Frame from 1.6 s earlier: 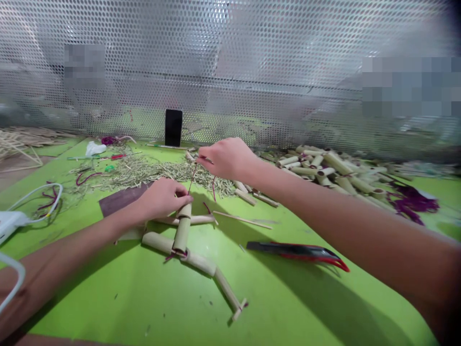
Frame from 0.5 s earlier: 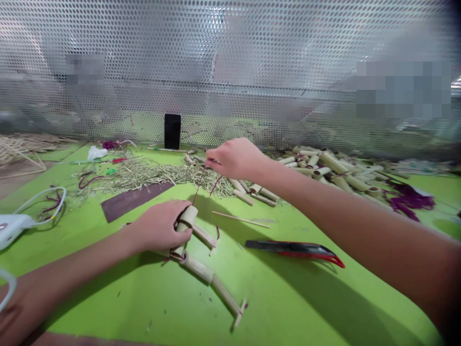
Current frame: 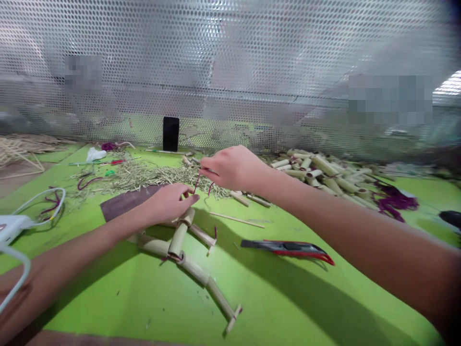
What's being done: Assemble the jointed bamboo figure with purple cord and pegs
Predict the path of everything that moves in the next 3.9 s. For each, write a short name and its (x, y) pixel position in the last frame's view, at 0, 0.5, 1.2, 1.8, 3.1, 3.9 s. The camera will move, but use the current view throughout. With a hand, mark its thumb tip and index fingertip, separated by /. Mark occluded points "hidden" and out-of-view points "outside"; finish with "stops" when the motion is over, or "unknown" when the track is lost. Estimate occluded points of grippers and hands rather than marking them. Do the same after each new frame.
jointed bamboo figure: (177, 242) (177, 241) (174, 241) (175, 254) (176, 245) (176, 245)
length of purple cord: (198, 178) (217, 184) (237, 229) (245, 255) (255, 182) (210, 196)
red and black utility knife: (290, 249) (290, 249) (290, 249) (290, 249) (261, 220) (261, 221)
left hand: (198, 197)/(193, 200) (198, 203)/(190, 212) (196, 205)/(197, 207) (218, 234)/(220, 214) (315, 142)/(323, 167) (226, 194)/(225, 204)
right hand: (202, 169)/(209, 173) (236, 168)/(243, 173) (291, 258)/(294, 272) (300, 267)/(303, 283) (252, 221)/(247, 221) (259, 220)/(250, 231)

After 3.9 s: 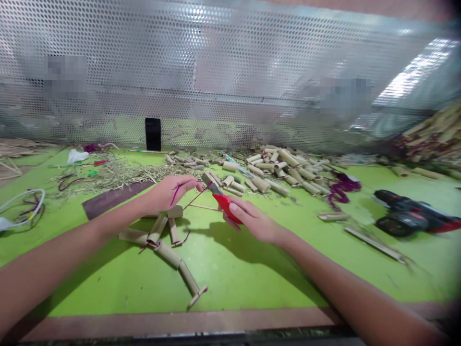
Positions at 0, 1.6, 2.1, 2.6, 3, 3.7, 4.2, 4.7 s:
length of purple cord: (184, 186) (103, 127) hidden hidden hidden hidden hidden hidden
red and black utility knife: (224, 203) (284, 226) (264, 224) (270, 237) stops
left hand: (197, 183)/(198, 193) (126, 130)/(121, 147) (83, 145)/(76, 136) (179, 159)/(178, 149) (182, 161)/(180, 151) (154, 180)/(161, 177) (138, 194)/(149, 190) (146, 201)/(154, 200)
right hand: (224, 203)/(221, 215) (281, 227)/(275, 229) (243, 214)/(241, 213) (91, 248)/(71, 229) (68, 275)/(58, 253) (217, 155)/(225, 163) (210, 207)/(214, 211) (209, 206)/(211, 211)

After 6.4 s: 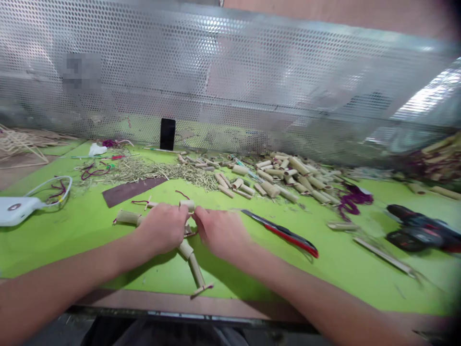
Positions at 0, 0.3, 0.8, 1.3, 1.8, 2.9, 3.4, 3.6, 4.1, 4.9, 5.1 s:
red and black utility knife: (282, 233) (282, 233) (282, 233) (282, 233) (286, 232) (276, 220) (249, 233) (246, 235) (244, 237) (243, 241) (239, 238)
thin bamboo stick: (192, 212) (192, 214) (221, 194) (229, 200) (232, 203) stops
short bamboo peg: hidden hidden (166, 198) (183, 207) (216, 233) (227, 239) (226, 240) (227, 241) stops
left hand: (181, 217)/(180, 220) (181, 219)/(180, 223) (170, 197)/(163, 204) (184, 208)/(190, 210) (208, 226)/(219, 236) (230, 238)/(232, 229) (234, 250)/(224, 235) (233, 251)/(227, 237) (233, 251)/(226, 238) (236, 256)/(230, 238) (235, 256)/(230, 239)
right hand: (200, 217)/(199, 222) (200, 220)/(200, 224) (219, 195)/(221, 206) (222, 192)/(223, 195) (262, 213)/(268, 219) (265, 219)/(265, 223) (252, 235)/(251, 241) (249, 237)/(249, 243) (253, 238)/(247, 244) (248, 242)/(248, 249) (247, 243)/(243, 246)

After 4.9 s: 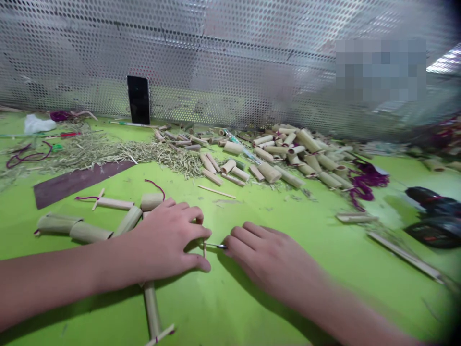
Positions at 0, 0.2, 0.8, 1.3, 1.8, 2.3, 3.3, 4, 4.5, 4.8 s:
red and black utility knife: (223, 248) (219, 244) (215, 245) (205, 241) (209, 242) (197, 240) (189, 238) (198, 235) stops
short bamboo peg: (205, 249) (204, 249) (202, 250) (197, 247) (196, 247) (191, 245) (184, 244) stops
left hand: (213, 268)/(209, 238) (212, 267)/(209, 240) (210, 264)/(205, 240) (205, 265)/(201, 239) (206, 265)/(199, 238) (198, 265)/(188, 243) (187, 262)/(176, 239) (192, 256)/(189, 237) (194, 259)/(189, 237) (192, 255)/(191, 237)
right hand: (233, 244)/(232, 253) (231, 245)/(226, 249) (228, 245)/(222, 252) (217, 245)/(210, 248) (225, 246)/(216, 253) (212, 247)/(206, 252) (204, 243)/(198, 246) (214, 241)/(211, 244) (205, 237)/(210, 242) (206, 239)/(208, 242)

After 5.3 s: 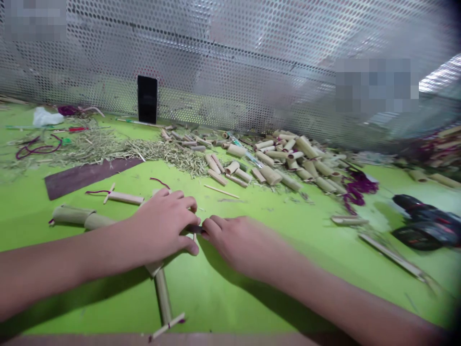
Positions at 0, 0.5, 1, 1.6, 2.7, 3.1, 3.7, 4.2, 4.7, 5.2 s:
right hand: (211, 235)/(213, 238) (208, 231)/(215, 235) stops

